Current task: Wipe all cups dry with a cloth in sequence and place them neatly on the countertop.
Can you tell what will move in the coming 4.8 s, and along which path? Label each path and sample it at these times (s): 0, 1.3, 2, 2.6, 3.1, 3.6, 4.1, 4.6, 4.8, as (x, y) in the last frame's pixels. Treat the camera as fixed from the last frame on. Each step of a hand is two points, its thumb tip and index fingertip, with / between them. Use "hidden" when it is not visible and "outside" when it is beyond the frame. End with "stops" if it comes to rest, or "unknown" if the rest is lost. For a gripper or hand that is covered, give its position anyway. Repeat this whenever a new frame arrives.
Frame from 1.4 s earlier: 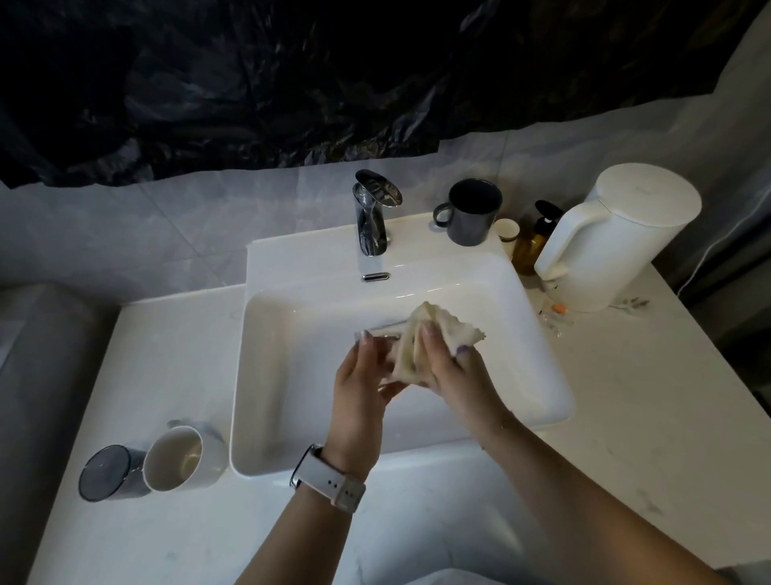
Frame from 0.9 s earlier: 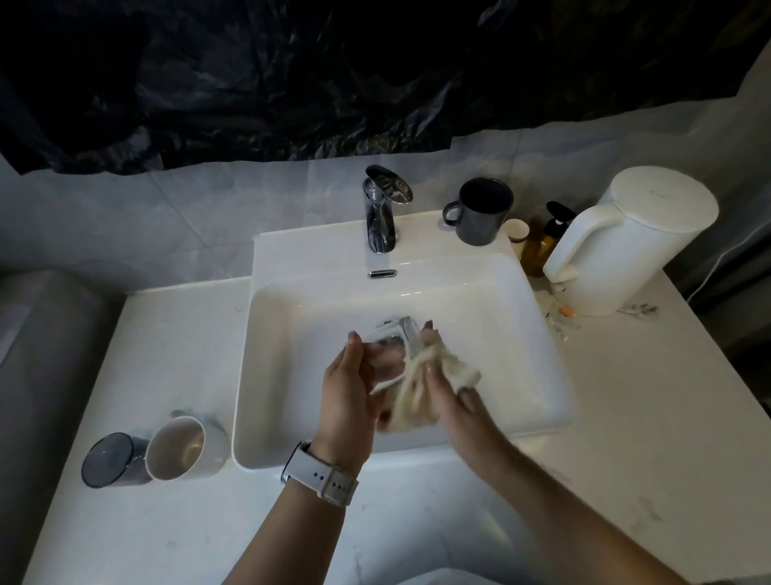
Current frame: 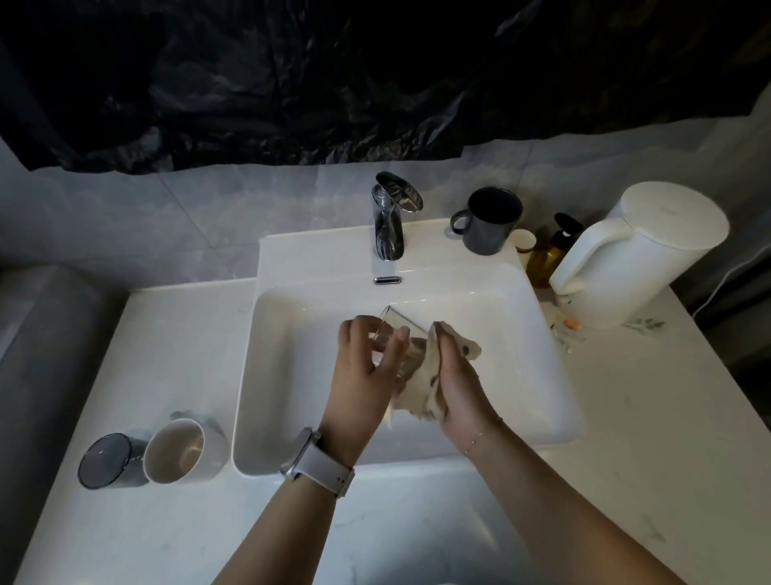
cream polka-dot cloth: (426, 372) (440, 339) (415, 378) (425, 389) (436, 390) (421, 370) (415, 390) (408, 397) (429, 403)
clear iridescent glass cup: (401, 344) (393, 394) (383, 396) (415, 383) (416, 389) (415, 377) (412, 380) (403, 385) (411, 396)
left hand: (410, 329)/(393, 337) (413, 393)/(390, 367) (367, 355)/(379, 377) (405, 335)/(403, 360) (394, 343)/(404, 372) (373, 336)/(391, 359) (372, 325)/(409, 363) (364, 331)/(416, 378) (396, 370)/(403, 367)
right hand: (433, 320)/(404, 340) (433, 343)/(442, 335) (433, 377)/(415, 375) (406, 412)/(397, 387) (410, 353)/(395, 357) (392, 378)/(380, 367) (386, 392)/(380, 374) (378, 407)/(368, 383) (411, 364)/(393, 372)

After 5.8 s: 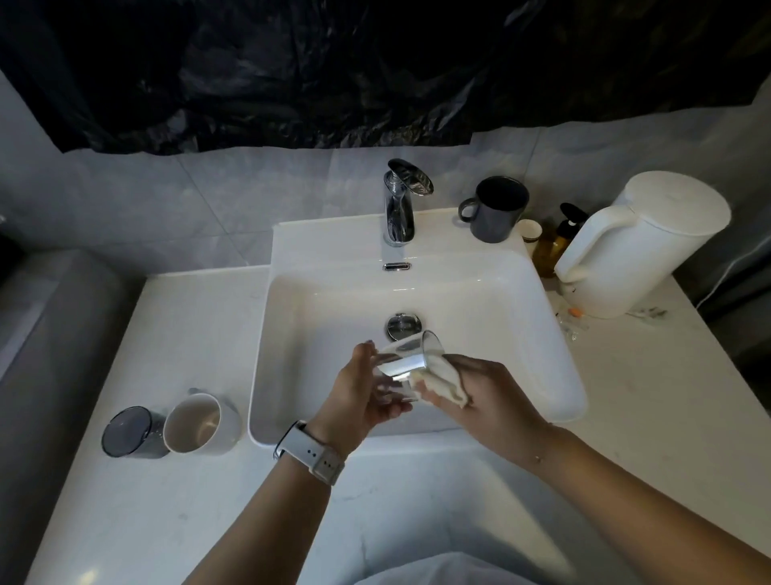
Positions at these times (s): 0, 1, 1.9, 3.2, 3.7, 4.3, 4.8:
cream polka-dot cloth: (440, 376) (427, 365) (442, 325) (460, 394) (482, 389) (486, 386) (319, 388)
clear iridescent glass cup: (407, 365) (402, 365) (412, 369) (413, 362) (429, 353) (420, 386) (215, 351)
left hand: (377, 343)/(405, 365) (371, 337)/(388, 357) (380, 347)/(404, 364) (380, 328)/(415, 355) (403, 333)/(441, 350) (470, 396)/(426, 361) (219, 367)/(167, 320)
right hand: (413, 386)/(432, 401) (413, 342)/(409, 373) (455, 311)/(430, 319) (446, 374)/(439, 386) (463, 338)/(451, 356) (457, 346)/(460, 356) (310, 369)/(313, 351)

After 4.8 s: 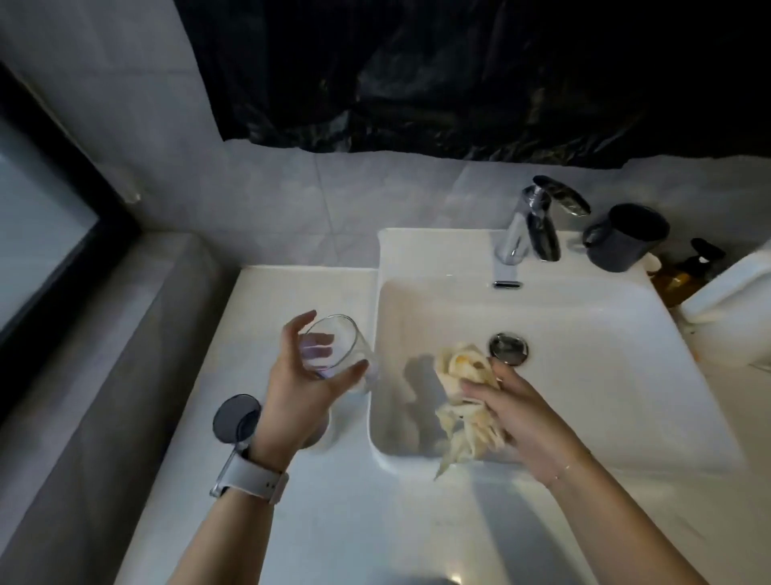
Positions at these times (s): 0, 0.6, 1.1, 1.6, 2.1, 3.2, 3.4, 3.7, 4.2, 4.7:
cream polka-dot cloth: (465, 404) (348, 376) (363, 378) (595, 369) outside outside (764, 392) (750, 399) (679, 359) (648, 333)
clear iridescent glass cup: (337, 350) (265, 367) (269, 374) (252, 375) stops
black mug: (625, 238) (625, 238) (625, 238) (625, 238) (625, 238) (647, 319) (612, 311) (574, 302) (566, 355) (570, 381)
left hand: (369, 368)/(317, 313) (268, 378)/(244, 347) (281, 377)/(249, 340) (500, 362)/(498, 325) (627, 285)/(616, 260) (647, 320)/(639, 335) (614, 339)/(603, 348) (542, 344)/(564, 344) (539, 327)/(540, 347) (546, 356)/(544, 383)
right hand: (458, 383)/(456, 364) (354, 353)/(344, 351) (371, 355)/(360, 350) (601, 366)/(596, 355) outside outside (767, 384)/(769, 392) (759, 389)/(747, 394) (676, 356)/(671, 366) (638, 290)/(664, 311)

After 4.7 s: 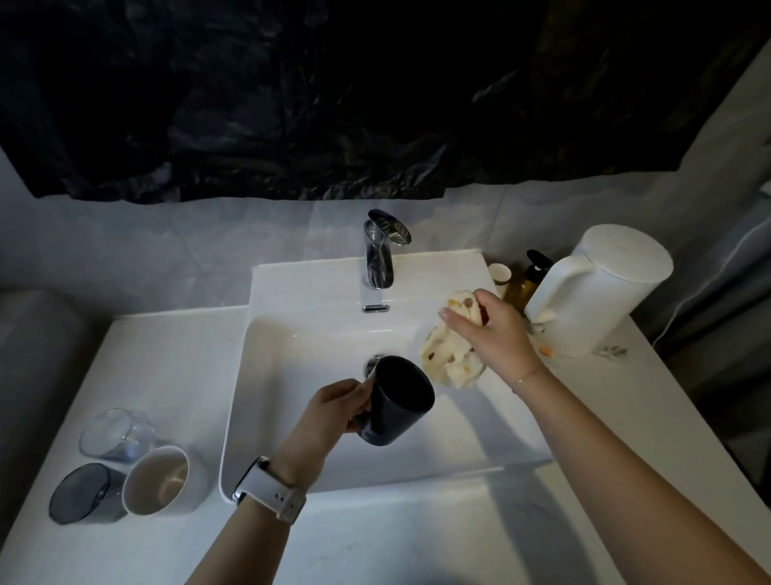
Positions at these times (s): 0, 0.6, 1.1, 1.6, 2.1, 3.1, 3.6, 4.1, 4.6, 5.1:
cream polka-dot cloth: (454, 346) (409, 396) (432, 393) (430, 399) (416, 413) (403, 393) (398, 408) (401, 388) (412, 397) (427, 405)
black mug: (395, 399) (381, 388) (398, 388) (389, 392) (394, 395) (375, 406) (377, 396) (371, 405) (381, 404) (394, 410)
left hand: (371, 380)/(360, 408) (373, 373)/(372, 396) (396, 356)/(373, 369) (376, 361)/(383, 348) (391, 369)/(412, 384) (361, 378)/(361, 377) (357, 367)/(393, 375) (356, 368)/(386, 371) (364, 367)/(379, 365) (378, 386)/(380, 386)
right hand: (440, 309)/(467, 324) (423, 409)/(411, 392) (399, 433)/(412, 415) (398, 379)/(396, 390) (383, 440)/(395, 400) (354, 372)/(374, 390) (359, 430)/(370, 421) (372, 395)/(386, 414) (378, 388)/(383, 402) (377, 359)/(369, 373)

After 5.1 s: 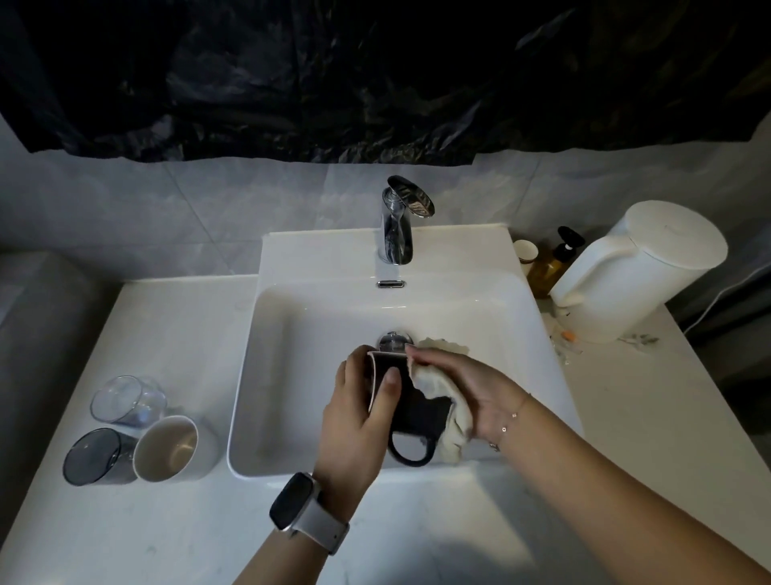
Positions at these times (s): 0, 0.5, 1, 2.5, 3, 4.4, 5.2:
cream polka-dot cloth: (446, 396) (436, 385) (484, 358) (430, 402) (414, 405) (418, 413) (438, 380)
black mug: (410, 398) (399, 390) (420, 372) (397, 381) (377, 412) (384, 375) (418, 333)
left hand: (394, 374)/(395, 372) (380, 353)/(420, 366) (417, 363)/(444, 364) (391, 365)/(408, 386) (386, 374)/(416, 384) (385, 356)/(391, 371) (388, 358)/(425, 368)
right hand: (393, 344)/(383, 358) (406, 376)/(415, 413) (470, 412)/(455, 385) (399, 391)/(406, 395) (390, 452)/(402, 433) (401, 351)/(402, 369) (474, 326)/(443, 325)

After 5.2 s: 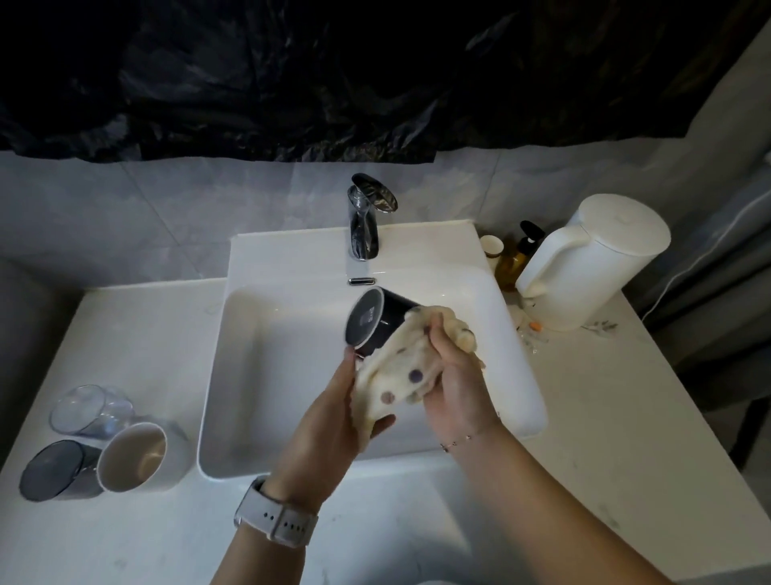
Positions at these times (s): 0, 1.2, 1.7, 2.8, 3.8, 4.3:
cream polka-dot cloth: (404, 368) (418, 344) (412, 330) (416, 318) (454, 304) (450, 375)
black mug: (383, 323) (399, 392) (375, 366) (404, 378) (414, 369) (395, 374)
left hand: (354, 349)/(392, 357) (371, 372)/(368, 408) (363, 360)/(365, 392) (403, 372)/(395, 392) (383, 371)/(386, 394) (371, 406)/(355, 417)
right hand: (436, 313)/(408, 315) (395, 360)/(389, 357) (392, 340)/(383, 341) (394, 323)/(406, 354) (434, 297)/(413, 320) (449, 382)/(422, 360)

